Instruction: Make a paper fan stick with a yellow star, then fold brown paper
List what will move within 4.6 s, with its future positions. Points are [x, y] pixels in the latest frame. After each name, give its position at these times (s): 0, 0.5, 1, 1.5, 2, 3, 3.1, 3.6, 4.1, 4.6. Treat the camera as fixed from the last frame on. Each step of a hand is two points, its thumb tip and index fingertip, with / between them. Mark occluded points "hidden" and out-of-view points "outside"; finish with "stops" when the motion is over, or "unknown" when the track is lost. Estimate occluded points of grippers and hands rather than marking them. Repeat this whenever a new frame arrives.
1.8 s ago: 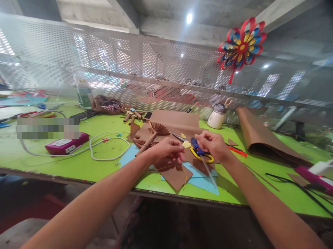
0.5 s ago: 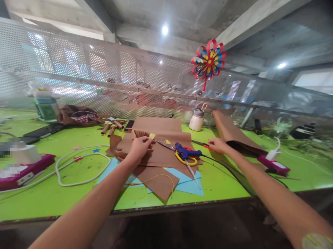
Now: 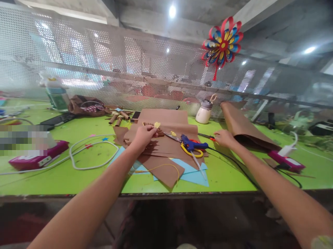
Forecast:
yellow paper star: [157, 125] [156, 125] [156, 125] [156, 126] [153, 125] [149, 121] [149, 121] [153, 122] stops
blue hot glue gun: [191, 145] [191, 145] [209, 135] [215, 140] stops
scissors with yellow and red handles: [187, 149] [187, 149] [187, 149] [187, 149] [182, 146] [152, 125] [153, 126] [147, 127] [149, 128] [147, 125]
left hand: [158, 129]/[157, 133] [157, 129]/[156, 134] [157, 129]/[156, 134] [156, 130]/[156, 135] [154, 128]/[155, 133] [151, 125]/[151, 128] [152, 126]/[152, 129] [155, 128]/[155, 131] stops
right hand: [216, 138]/[213, 137] [199, 149]/[198, 145] [216, 139]/[214, 137] [220, 140]/[217, 136] [189, 149]/[181, 138] [165, 144]/[166, 139] [164, 144]/[166, 139] [165, 144]/[166, 143] stops

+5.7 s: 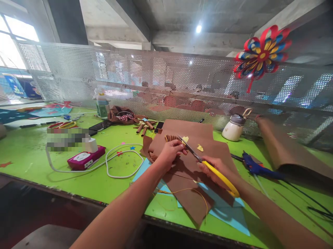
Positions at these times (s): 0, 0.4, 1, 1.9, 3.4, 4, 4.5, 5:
yellow paper star: [185, 140] [185, 140] [185, 140] [185, 143] [195, 152] [197, 158] [196, 152] [194, 151]
scissors with yellow and red handles: [206, 164] [206, 164] [205, 164] [216, 160] [239, 175] stops
left hand: [186, 146]/[185, 149] [187, 145]/[184, 149] [187, 145]/[184, 149] [188, 146]/[186, 148] [198, 156]/[197, 161] [197, 159]/[197, 161] [198, 154]/[197, 155] [196, 153]/[194, 154]
right hand: [197, 164]/[198, 168] [198, 164]/[197, 168] [198, 164]/[200, 171] [217, 158]/[219, 156] [195, 152]/[197, 154] [198, 155]/[195, 156] [199, 158]/[197, 155] [197, 155]/[196, 156]

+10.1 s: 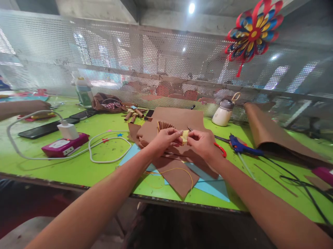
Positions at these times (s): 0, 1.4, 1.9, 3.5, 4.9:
brown paper fan stick with yellow string: [162, 127] [162, 127] [162, 127] [159, 138] [177, 123]
left hand: [185, 133]/[182, 137] [182, 134]/[178, 137] [185, 142]/[183, 137] [154, 126]/[152, 131] [169, 133]/[166, 134]
right hand: [185, 138]/[186, 141] [184, 138]/[186, 140] [187, 136]/[187, 138] [189, 134]/[190, 137] [191, 132]/[188, 131]

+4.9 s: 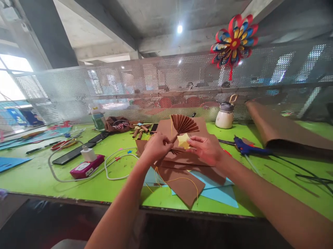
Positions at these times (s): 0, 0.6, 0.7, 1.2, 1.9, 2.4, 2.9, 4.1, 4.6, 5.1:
yellow paper star: [183, 141] [185, 137] [186, 135] [195, 127] [198, 126] [182, 149] [181, 146] [182, 150] [182, 147] [179, 148]
brown paper fan stick with yellow string: [177, 135] [187, 134] [187, 134] [192, 135] [178, 128] [178, 127] [177, 125] [172, 130] [167, 129] [175, 130]
left hand: [172, 144]/[170, 146] [186, 149]/[182, 149] [188, 148]/[183, 146] [177, 144]/[182, 147] [178, 141]/[180, 144] [182, 142]/[184, 144] [182, 144]/[184, 140] [176, 146]/[177, 144] [174, 145]/[175, 140] [180, 145]/[178, 145]
right hand: [189, 142]/[188, 141] [189, 139]/[187, 138] [190, 137]/[189, 137] [201, 129]/[200, 128] [203, 128]/[203, 128] [185, 148]/[184, 150] [186, 145]/[185, 149] [185, 151]/[184, 153] [186, 151]/[186, 153] [182, 154]/[178, 153]

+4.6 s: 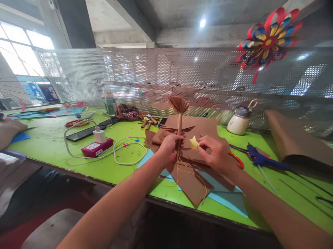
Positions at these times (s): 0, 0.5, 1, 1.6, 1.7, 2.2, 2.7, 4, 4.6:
yellow paper star: [194, 143] [191, 143] [192, 143] [194, 142] [193, 142] [195, 142] [195, 141] [186, 138] [189, 140]
blue hot glue gun: [260, 158] [260, 158] [260, 158] [260, 158] [260, 158] [260, 158] [260, 158] [256, 154] [216, 133]
brown paper fan stick with yellow string: [180, 122] [189, 124] [188, 123] [187, 123] [187, 122] [190, 123] [193, 123] [182, 123] [185, 123]
left hand: [185, 139]/[186, 135] [192, 141]/[190, 140] [189, 145]/[188, 138] [188, 142]/[187, 138] [188, 141]/[187, 138] [194, 143]/[192, 137] [193, 142]/[190, 141] [185, 139]/[181, 138] [188, 141]/[184, 141]
right hand: [198, 148]/[197, 150] [192, 150]/[189, 148] [198, 143]/[195, 143] [199, 141]/[199, 144] [198, 141]/[198, 145] [200, 140]/[201, 145] [199, 139]/[199, 144] [267, 161]/[255, 148] [221, 134]/[211, 138]

